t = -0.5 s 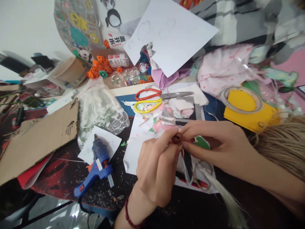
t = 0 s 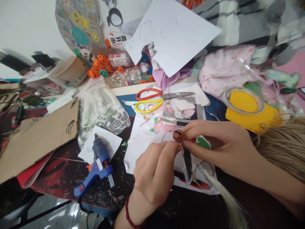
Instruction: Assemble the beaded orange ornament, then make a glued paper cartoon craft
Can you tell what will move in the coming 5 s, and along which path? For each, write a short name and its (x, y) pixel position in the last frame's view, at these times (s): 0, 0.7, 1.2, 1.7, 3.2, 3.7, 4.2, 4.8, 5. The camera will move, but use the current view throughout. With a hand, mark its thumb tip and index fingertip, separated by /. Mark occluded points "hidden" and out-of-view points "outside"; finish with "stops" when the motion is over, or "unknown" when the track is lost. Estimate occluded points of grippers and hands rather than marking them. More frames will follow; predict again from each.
orange cartoon cat ornament with bell and tassel: (185, 159) (184, 159) (184, 161) (184, 161) (179, 158) stops
left hand: (171, 150)/(178, 144) (173, 148)/(178, 146) (174, 153)/(180, 149) (174, 154)/(179, 149) (171, 149)/(174, 149) (173, 149)/(175, 150) (173, 150)/(176, 148) (173, 149)/(176, 146) (174, 149)/(176, 146)
right hand: (183, 143)/(184, 148) (181, 144)/(180, 145) (181, 145)/(179, 150) (181, 146)/(178, 150) (187, 142)/(179, 138) (183, 147)/(183, 149) (185, 145)/(182, 146) stops

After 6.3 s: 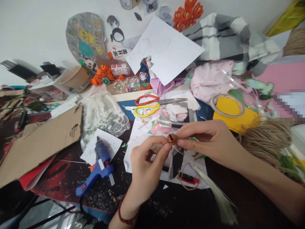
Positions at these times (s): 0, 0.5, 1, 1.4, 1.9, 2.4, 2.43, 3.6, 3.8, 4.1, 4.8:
orange cartoon cat ornament with bell and tassel: (172, 156) (172, 157) (174, 156) (174, 150) (172, 151) (160, 166) (159, 169) hidden hidden hidden hidden
left hand: (170, 144)/(170, 147) (169, 145)/(169, 145) (171, 144)/(170, 145) (160, 138)/(161, 137) (174, 146)/(176, 135) (155, 160)/(159, 146) (152, 160)/(157, 146) unknown
right hand: (176, 144)/(174, 142) (177, 144)/(174, 142) (181, 142)/(179, 146) (182, 139)/(181, 141) (181, 142)/(178, 148) (176, 149)/(171, 152) (175, 151)/(169, 151) unknown

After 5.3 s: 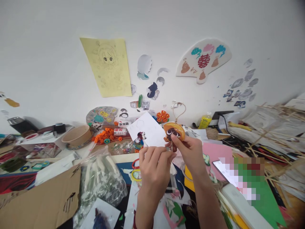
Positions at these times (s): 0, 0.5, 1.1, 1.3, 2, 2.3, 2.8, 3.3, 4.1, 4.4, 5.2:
orange cartoon cat ornament with bell and tassel: (174, 134) (169, 136) (166, 139) (169, 142) (166, 140) (166, 140) (166, 139) (166, 138) (170, 135) stops
left hand: (171, 152)/(173, 156) (166, 144)/(166, 147) (162, 142)/(164, 147) (161, 141)/(162, 145) (163, 138)/(161, 142) (164, 140)/(163, 143) (164, 137)/(163, 143) (165, 136)/(164, 142) (162, 146)/(163, 148) (161, 146)/(163, 150) (167, 149)/(166, 149)
right hand: (171, 135)/(167, 140) (170, 138)/(167, 140) (162, 149)/(158, 141) (161, 150)/(158, 146) (163, 142)/(165, 147) (162, 142)/(162, 146) (163, 138)/(159, 137) (163, 138)/(162, 140) (168, 134)/(168, 135) stops

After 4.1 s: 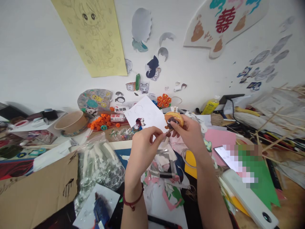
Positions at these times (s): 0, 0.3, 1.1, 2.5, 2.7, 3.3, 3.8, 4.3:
orange cartoon cat ornament with bell and tassel: (173, 122) (175, 122) (174, 121) (188, 118) (189, 118) (189, 118) (187, 117) (185, 116)
left hand: (164, 135)/(164, 138) (162, 135)/(164, 140) (168, 138)/(167, 138) (177, 142)/(175, 135) (176, 140)/(177, 138) (175, 140)/(175, 128) (180, 134)/(174, 139) (179, 127)/(171, 119)
right hand: (170, 122)/(170, 122) (173, 120)/(173, 121) (172, 120)/(172, 121) (187, 116)/(185, 114) (188, 117)/(185, 115) (188, 116)/(187, 114) (184, 115)/(183, 113) (184, 115)/(183, 113)

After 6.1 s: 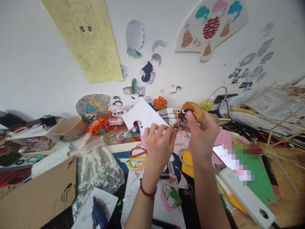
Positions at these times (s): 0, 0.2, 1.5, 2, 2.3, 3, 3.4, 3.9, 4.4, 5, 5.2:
orange cartoon cat ornament with bell and tassel: (189, 114) (189, 114) (180, 116) (182, 115) (180, 116) (171, 121) (163, 127) (164, 128) (163, 131) (164, 123) (169, 119)
left hand: (176, 130)/(174, 131) (175, 129)/(173, 128) (170, 132)/(170, 132) (171, 130)/(170, 134) (170, 129)/(169, 134) (167, 129)/(168, 133) (166, 126)/(166, 134) (164, 125)/(164, 135) (161, 122)/(158, 137) (166, 126)/(160, 140) (166, 128)/(164, 141)
right hand: (189, 113)/(188, 111) (189, 113)/(188, 111) (180, 114)/(179, 114) (181, 113)/(180, 113) (174, 122)/(177, 112) (169, 131)/(169, 133) (167, 131)/(168, 135) (166, 129)/(167, 132) (163, 134)/(165, 138) (170, 117)/(161, 124) (173, 118)/(170, 120)

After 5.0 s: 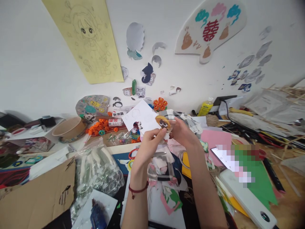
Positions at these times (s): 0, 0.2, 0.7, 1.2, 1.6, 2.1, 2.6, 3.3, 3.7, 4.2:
orange cartoon cat ornament with bell and tassel: (164, 124) (169, 121) (183, 115) (183, 117) (181, 119) (187, 118) (188, 117) (184, 118) (186, 119) (180, 118)
left hand: (167, 128)/(161, 141) (167, 129)/(164, 143) (177, 152)/(166, 160) (181, 144)/(174, 127) (182, 138)/(178, 146) (184, 143)/(181, 150) (182, 144)/(180, 147) (180, 148)/(178, 153) (182, 150)/(180, 154) (185, 137)/(174, 131)
right hand: (170, 119)/(161, 125) (173, 120)/(171, 121) (189, 115)/(188, 117) (189, 115)/(188, 119) (188, 116)/(187, 119) (194, 114)/(192, 117) (194, 114)/(193, 117) (191, 115)/(191, 117) (192, 116)/(191, 116) (186, 117)/(186, 119)

